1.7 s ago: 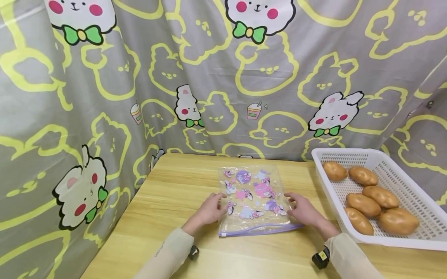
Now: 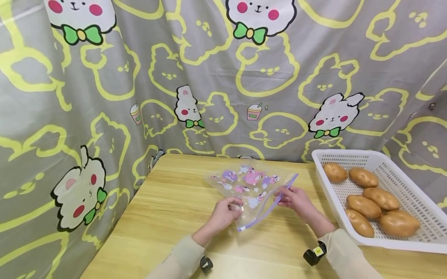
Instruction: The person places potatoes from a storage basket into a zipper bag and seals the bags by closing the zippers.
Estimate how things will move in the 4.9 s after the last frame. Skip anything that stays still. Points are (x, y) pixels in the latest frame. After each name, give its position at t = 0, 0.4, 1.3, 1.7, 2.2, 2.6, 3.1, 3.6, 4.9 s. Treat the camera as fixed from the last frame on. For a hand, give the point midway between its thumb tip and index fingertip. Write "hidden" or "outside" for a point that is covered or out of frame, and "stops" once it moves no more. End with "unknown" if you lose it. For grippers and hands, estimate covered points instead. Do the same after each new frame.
clear cartoon-print bag with purple zipper: (252, 192) (251, 193) (248, 190) (248, 189) (247, 190) (245, 195) (245, 194) (242, 192) (238, 191)
left hand: (243, 211) (245, 214) (264, 201) (268, 208) (269, 212) (272, 217) (271, 206) (266, 197) (244, 185)
right hand: (280, 190) (279, 189) (277, 178) (276, 177) (279, 175) (278, 180) stops

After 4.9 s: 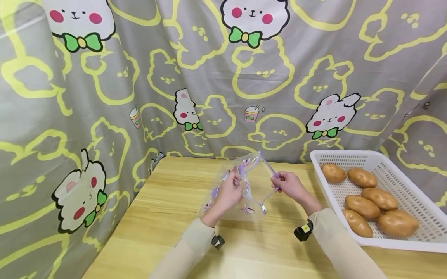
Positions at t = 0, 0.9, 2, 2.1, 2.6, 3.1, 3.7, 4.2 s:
left hand: (241, 186) (237, 178) (228, 178) (228, 179) (241, 181) (244, 171) stops
right hand: (274, 182) (277, 177) (279, 179) (279, 179) (276, 184) (286, 182) (338, 188) (359, 209)

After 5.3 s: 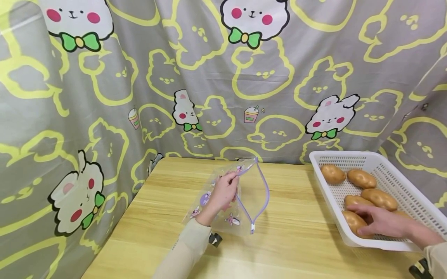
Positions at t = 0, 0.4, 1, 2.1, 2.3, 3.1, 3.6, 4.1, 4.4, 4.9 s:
brown potato: (356, 224) (356, 224) (363, 214) (308, 192) (295, 194) (272, 199) (266, 199) (264, 199) (262, 197) (257, 199)
left hand: (240, 175) (241, 175) (242, 176) (246, 176) (246, 176) (249, 183) (252, 179) (252, 177) stops
right hand: (355, 220) (354, 221) (363, 211) (308, 190) (294, 192) (271, 198) (265, 198) (264, 199) (261, 196) (269, 191)

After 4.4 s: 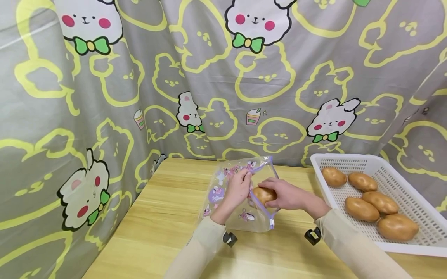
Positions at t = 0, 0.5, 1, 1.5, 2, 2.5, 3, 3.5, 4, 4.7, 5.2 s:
large brown potato: (398, 228) (398, 228) (398, 228) (398, 228) (398, 228) (398, 228) (393, 226) (390, 226) (386, 226) (384, 220) (378, 206)
right hand: (262, 196) (269, 192) (318, 187) (360, 198) (379, 213) (395, 223) (396, 223) (392, 223) (389, 225) (388, 224) (383, 210)

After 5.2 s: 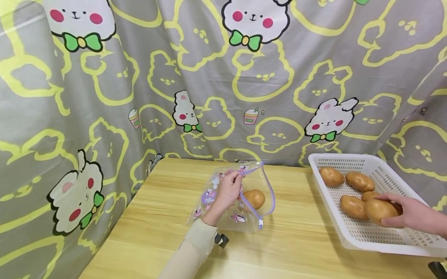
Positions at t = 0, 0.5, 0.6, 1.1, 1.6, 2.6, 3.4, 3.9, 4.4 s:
large brown potato: (382, 212) (359, 203) (354, 201) (319, 189) (293, 186) (271, 186) (263, 187) stops
right hand: (381, 211) (357, 198) (351, 196) (315, 188) (289, 185) (267, 184) (262, 185) (263, 182) (264, 182)

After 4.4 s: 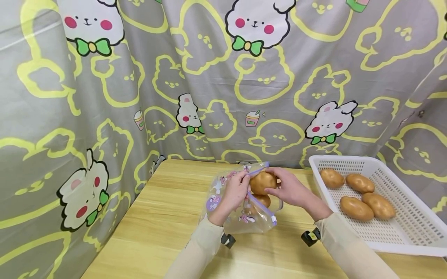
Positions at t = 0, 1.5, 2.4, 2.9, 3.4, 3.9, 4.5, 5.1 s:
right hand: (265, 181) (268, 181) (316, 179) (348, 198) (356, 201) (359, 204) (357, 205) (348, 203)

